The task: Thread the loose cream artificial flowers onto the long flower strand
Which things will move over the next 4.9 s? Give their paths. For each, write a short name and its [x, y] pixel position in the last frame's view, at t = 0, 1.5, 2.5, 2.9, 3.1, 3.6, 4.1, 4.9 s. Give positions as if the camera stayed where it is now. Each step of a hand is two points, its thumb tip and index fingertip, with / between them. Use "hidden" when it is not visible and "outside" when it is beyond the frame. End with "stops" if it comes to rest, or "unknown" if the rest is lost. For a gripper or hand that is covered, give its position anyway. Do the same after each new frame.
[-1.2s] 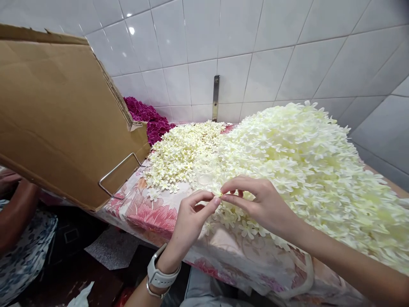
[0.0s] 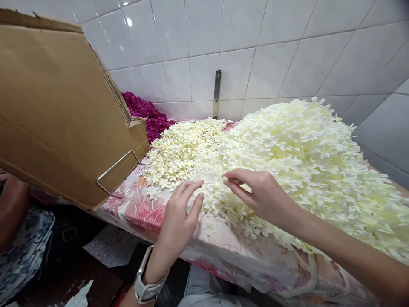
small cream artificial flower: [225, 179] [213, 194] [224, 174] [224, 169] [225, 169] [225, 170] hidden hidden
left hand: [201, 193]/[207, 183] [214, 194]/[210, 199] [212, 192]/[210, 194] [211, 192]/[208, 195] [210, 191]/[208, 195] [209, 192]/[208, 195] [210, 191]/[207, 195] [208, 188]/[206, 189]
right hand: [229, 181]/[222, 184] [213, 198]/[218, 196] [226, 178]/[216, 176] [227, 172]/[224, 172] [227, 169]/[228, 173] [225, 171]/[229, 174] [222, 175]/[224, 167] [217, 185]/[219, 181]

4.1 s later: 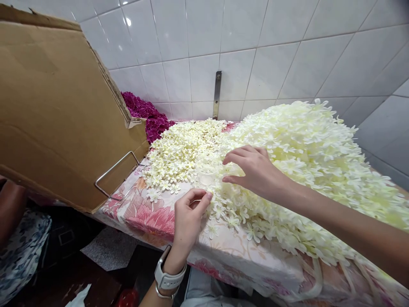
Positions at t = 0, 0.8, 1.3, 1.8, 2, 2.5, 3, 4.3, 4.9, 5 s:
small cream artificial flower: hidden hidden [215, 192] [226, 175] [225, 174] [229, 175] [230, 173] [214, 194] [215, 191] [216, 189]
right hand: [224, 177]/[226, 169] [220, 187]/[221, 184] [219, 189]/[220, 196] [225, 175]/[220, 179] [222, 177]/[218, 177] [228, 179]/[220, 174] [229, 174]/[232, 176] [220, 190]/[220, 188] [213, 200]/[216, 194] [220, 190]/[218, 193]

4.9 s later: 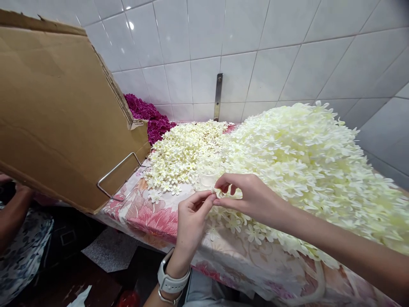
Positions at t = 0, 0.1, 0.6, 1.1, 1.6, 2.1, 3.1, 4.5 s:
small cream artificial flower: [217, 193] [217, 191] [229, 184] [220, 189] [219, 181] [217, 185] [228, 178] [225, 180]
left hand: [216, 195]/[216, 194] [214, 194]/[214, 195] [196, 199]/[192, 193] [216, 197]/[216, 194] [205, 194]/[206, 199] [207, 191]/[210, 190] [200, 190]/[204, 194] [215, 191]/[214, 192]
right hand: [214, 201]/[217, 195] [221, 191]/[219, 194] [231, 186]/[229, 196] [215, 192]/[223, 198] [220, 184]/[221, 192] [216, 187]/[220, 193] [230, 179]/[231, 182] [230, 179]/[230, 184]

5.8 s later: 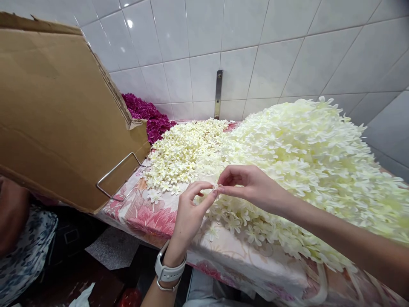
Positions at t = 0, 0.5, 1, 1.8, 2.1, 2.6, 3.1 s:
left hand: [216, 191]/[217, 191] [215, 189]/[214, 190] [222, 198]/[215, 201] [221, 196]/[215, 197] [207, 188]/[205, 191] [211, 188]/[210, 187] [206, 209]/[205, 202]
right hand: [215, 188]/[221, 188] [222, 183]/[222, 189] [215, 199]/[218, 197] [219, 194]/[223, 197] [240, 167]/[243, 171] [284, 160]/[277, 171] [310, 278]/[298, 276]

